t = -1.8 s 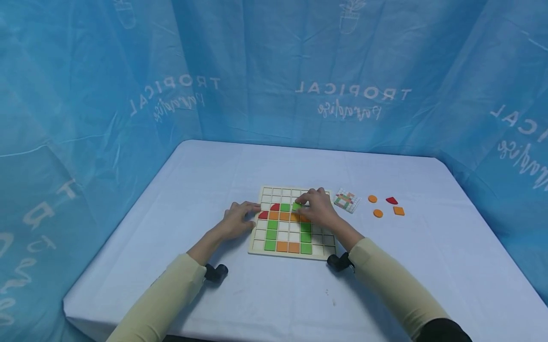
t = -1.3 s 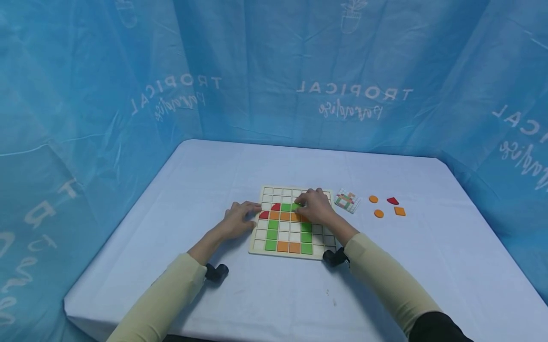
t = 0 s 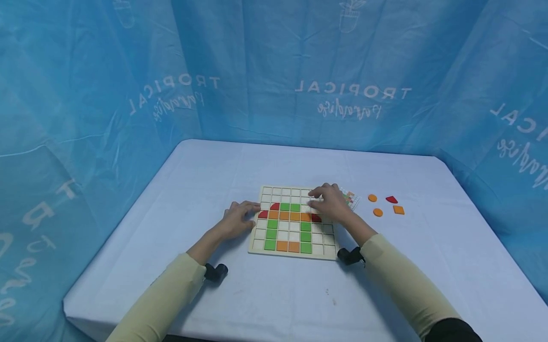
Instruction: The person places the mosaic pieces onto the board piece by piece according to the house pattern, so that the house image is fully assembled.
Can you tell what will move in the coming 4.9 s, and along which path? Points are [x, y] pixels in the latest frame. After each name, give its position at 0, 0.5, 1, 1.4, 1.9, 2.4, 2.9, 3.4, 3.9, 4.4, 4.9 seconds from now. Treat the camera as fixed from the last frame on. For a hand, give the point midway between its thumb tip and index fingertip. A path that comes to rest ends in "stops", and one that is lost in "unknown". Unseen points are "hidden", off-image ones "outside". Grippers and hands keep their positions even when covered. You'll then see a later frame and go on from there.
red quarter-circle tile: [391, 199] [392, 199] [392, 199] [390, 200] [395, 200] [392, 199] [389, 198] [346, 194] [312, 200] [306, 205] [305, 207]
right hand: [303, 199] [364, 195] [385, 201] [380, 201] [389, 202] [382, 202] [378, 199] [337, 194] [303, 201] [297, 205] [296, 206]

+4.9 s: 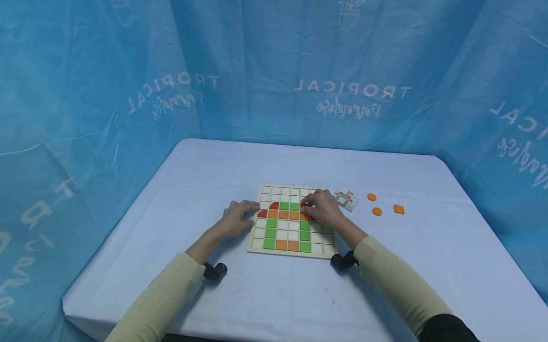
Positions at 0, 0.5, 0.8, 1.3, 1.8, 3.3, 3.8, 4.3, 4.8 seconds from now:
orange square tile: [399, 209] [399, 209] [399, 209] [399, 209] [399, 209] [347, 206] [310, 200] [296, 193] [295, 195]
right hand: [295, 205] [306, 198] [341, 196] [382, 204] [391, 209] [342, 207] [303, 201] [289, 193] [289, 195]

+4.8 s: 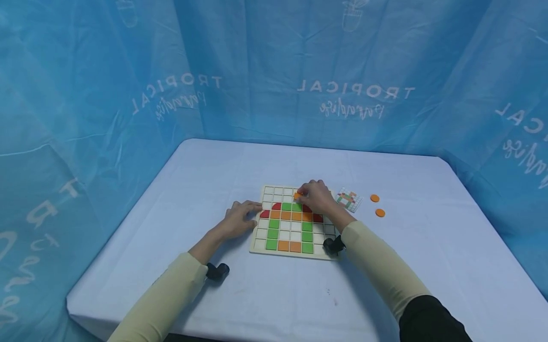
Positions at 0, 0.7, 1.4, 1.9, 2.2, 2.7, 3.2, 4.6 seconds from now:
orange round tile: [380, 213] [380, 213] [380, 213] [380, 212] [380, 212] [380, 212] [378, 212] [298, 186]
right hand: [291, 195] [291, 198] [327, 195] [367, 206] [373, 210] [373, 213] [372, 211] [291, 187]

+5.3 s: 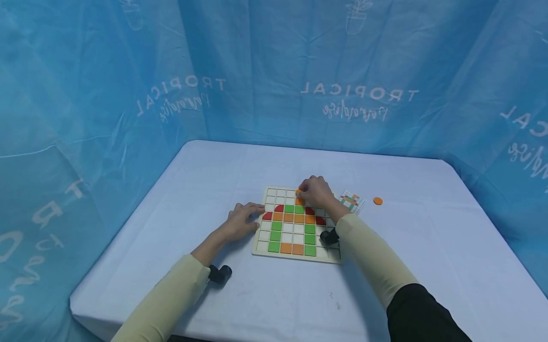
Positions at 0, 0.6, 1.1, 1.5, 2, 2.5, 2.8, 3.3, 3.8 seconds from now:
orange round tile: [378, 201] [378, 201] [378, 201] [378, 201] [377, 200] [377, 200] [376, 201] [343, 195] [312, 190]
right hand: [293, 192] [300, 188] [343, 187] [369, 194] [373, 200] [372, 201] [370, 202] [338, 196] [305, 191]

